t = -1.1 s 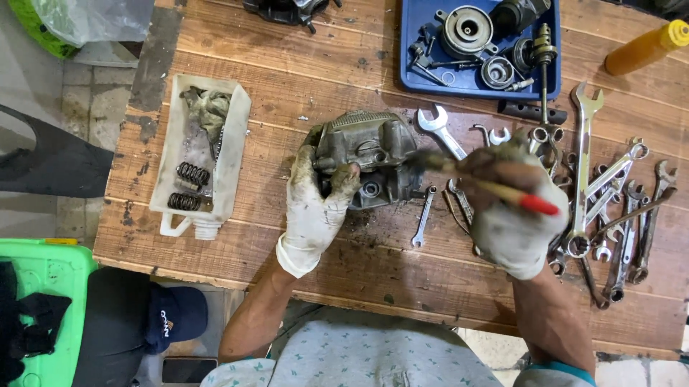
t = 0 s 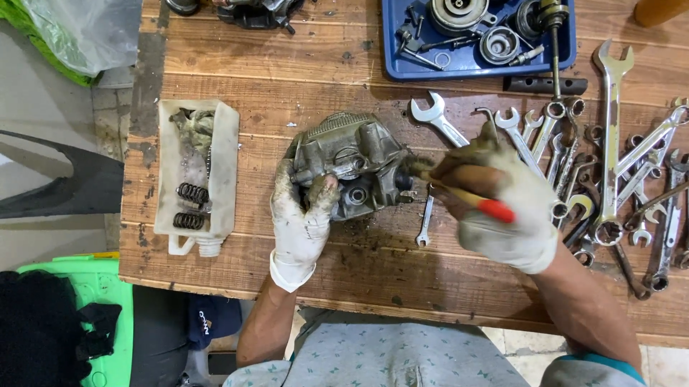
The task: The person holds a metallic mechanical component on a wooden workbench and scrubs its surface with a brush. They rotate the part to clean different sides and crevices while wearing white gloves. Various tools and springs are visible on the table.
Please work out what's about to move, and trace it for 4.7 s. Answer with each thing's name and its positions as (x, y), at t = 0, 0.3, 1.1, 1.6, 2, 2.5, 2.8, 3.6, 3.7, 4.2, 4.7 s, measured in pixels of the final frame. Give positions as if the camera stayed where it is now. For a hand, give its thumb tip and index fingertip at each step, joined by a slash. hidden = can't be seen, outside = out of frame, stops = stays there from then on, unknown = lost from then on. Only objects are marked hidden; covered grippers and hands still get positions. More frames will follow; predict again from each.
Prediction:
grey metal engine cylinder head: (348, 167) (347, 169) (348, 169) (344, 166) (343, 165) (347, 169) (353, 173) (353, 175) (351, 175) (355, 186) (363, 190)
wooden brush with red-tipped handle: (456, 192) (459, 184) (455, 209) (382, 215) (407, 216) (408, 174) (462, 176) (511, 173) (517, 170) (513, 176) (513, 176)
thin metal pick: (462, 207) (462, 207) (462, 207) (462, 207) (462, 207) (462, 207) (462, 207) (462, 207) (462, 207) (479, 217) (509, 235)
left hand: (330, 181)/(305, 155) (328, 185)/(295, 157) (330, 181)/(303, 152) (316, 180)/(303, 150) (316, 175)/(307, 153) (320, 187)/(303, 163) (322, 193)/(302, 161) (323, 198)/(291, 173) (325, 199)/(290, 171) (341, 207)/(294, 191) (350, 220)/(345, 217)
right hand: (442, 194)/(441, 188) (461, 188)/(466, 177) (466, 174)/(432, 187) (389, 226)/(375, 202) (372, 223)/(374, 208) (376, 188)/(372, 187) (433, 178)/(435, 183) (491, 180)/(524, 145) (492, 193)/(515, 159) (450, 198)/(454, 193) (506, 237)/(515, 225)

